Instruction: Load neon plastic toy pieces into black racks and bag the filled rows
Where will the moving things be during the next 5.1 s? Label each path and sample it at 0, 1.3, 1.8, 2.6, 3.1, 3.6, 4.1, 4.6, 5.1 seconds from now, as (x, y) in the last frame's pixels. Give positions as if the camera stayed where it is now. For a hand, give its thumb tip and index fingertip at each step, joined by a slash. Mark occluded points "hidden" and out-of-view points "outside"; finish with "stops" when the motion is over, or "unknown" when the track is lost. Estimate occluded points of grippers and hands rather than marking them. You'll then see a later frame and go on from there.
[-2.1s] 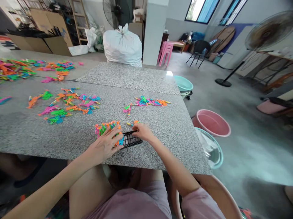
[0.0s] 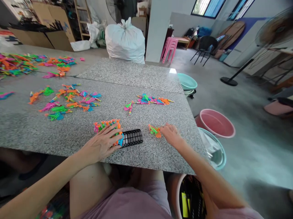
green and pink toy bunch: (129, 106) (127, 109) (132, 135) (122, 138) hidden hidden hidden hidden hidden
blue and pink toy bunch: (141, 100) (141, 100) (141, 100) (141, 100) (137, 104) (135, 116) (127, 128) (123, 128) hidden
green and blue toy bunch: (145, 97) (145, 97) (145, 97) (145, 97) (145, 97) (145, 97) (145, 97) (145, 97) (140, 105)
right hand: (162, 131)/(160, 132) (132, 117)/(131, 116) (127, 144)/(129, 141) (125, 145)/(124, 142) (137, 113)/(132, 110) (137, 123)/(137, 122) (125, 132)/(123, 131) (126, 129)/(122, 123) (139, 111)/(139, 112)

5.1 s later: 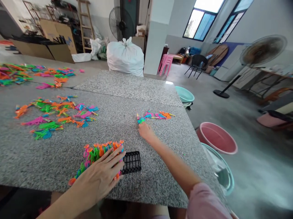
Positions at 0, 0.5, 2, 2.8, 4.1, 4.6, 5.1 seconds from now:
green and blue toy bunch: (141, 120) (141, 130) (122, 158) hidden hidden hidden hidden
pink and blue toy bunch: (149, 115) (149, 115) (149, 115) (139, 135) hidden hidden hidden
pink and blue toy bunch: (158, 116) (158, 116) (158, 116) (158, 116) (154, 120) (138, 162) (134, 162)
right hand: (140, 127)/(139, 127) (147, 129)/(145, 130) (143, 139)/(141, 135) (146, 135)/(146, 134) (155, 123)/(154, 120) (128, 169)/(129, 165) (128, 167)/(128, 165)

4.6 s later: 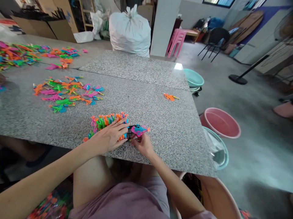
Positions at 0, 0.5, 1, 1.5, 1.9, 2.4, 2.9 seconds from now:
pink and blue toy bunch: (139, 130) (135, 131) (128, 129) (127, 130) (127, 130) (127, 130) hidden
orange toy bunch: (170, 97) (170, 97) (170, 97) (170, 97) (169, 97) (134, 123) (128, 120)
left hand: (126, 139)/(130, 133) (126, 138)/(129, 134) (127, 137)/(132, 126) (125, 138)/(131, 129) stops

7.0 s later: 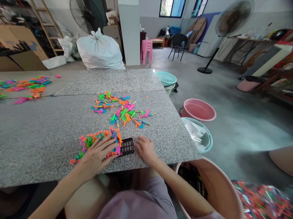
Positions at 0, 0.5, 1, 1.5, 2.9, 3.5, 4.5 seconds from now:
orange and blue toy bunch: (139, 123) (138, 126) (125, 141) (118, 143) hidden hidden hidden
pink, green and blue toy bunch: (146, 114) (146, 114) (146, 114) (146, 114) (119, 141) (116, 139) hidden
green and orange toy bunch: (128, 117) (128, 117) (128, 117) (128, 117) (128, 117) (128, 117) (130, 144)
left hand: (118, 154)/(122, 145) (118, 151)/(118, 147) (113, 150)/(118, 148) (119, 150)/(122, 137) (117, 152)/(118, 148) (116, 151)/(120, 146) (136, 148)/(129, 143)
right hand: (137, 141)/(136, 138) (142, 135)/(140, 132) (121, 150)/(124, 148) (119, 151)/(120, 149) (122, 138)/(120, 133) (116, 139)/(114, 140) (126, 165)/(128, 170)

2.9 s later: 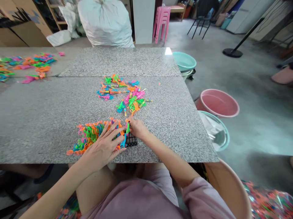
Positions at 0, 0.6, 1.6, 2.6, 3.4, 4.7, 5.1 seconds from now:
green and orange toy bunch: (135, 106) (135, 106) (139, 140) (140, 133) (137, 136) hidden hidden
left hand: (124, 147)/(125, 142) (123, 145)/(127, 140) (147, 150)/(138, 140) (121, 138)/(127, 131) (120, 140)/(126, 135) (123, 144)/(132, 135) (123, 140)/(127, 137)
right hand: (129, 129)/(127, 124) (123, 130)/(121, 131) (135, 170)/(137, 172) (138, 142)/(136, 137) (132, 139)/(130, 137) unknown

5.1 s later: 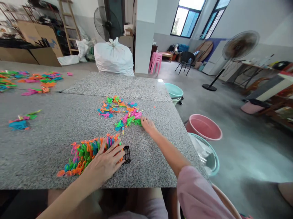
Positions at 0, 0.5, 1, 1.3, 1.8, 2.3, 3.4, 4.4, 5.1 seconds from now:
green toy bunch: (138, 122) (130, 140) (124, 141) (120, 143) (119, 142) (119, 142) (119, 142) hidden hidden
pink toy bunch: (137, 114) (137, 114) (137, 114) (137, 114) (142, 124) (147, 139) (136, 146) (119, 151) (113, 160)
left hand: (122, 159)/(125, 156) (118, 163)/(123, 157) (119, 161)/(122, 157) (119, 161)/(122, 156) (118, 162)/(122, 155) (119, 161)/(123, 152) (119, 159)/(121, 155) (119, 158)/(122, 147) (112, 167)/(117, 157)
right hand: (146, 123)/(143, 120) (122, 147)/(121, 143) (122, 148)/(119, 143) (120, 146)/(116, 143) (139, 128)/(138, 127) (149, 132)/(147, 133) (127, 159)/(127, 155) (119, 154)/(118, 152) (129, 119)/(126, 119)

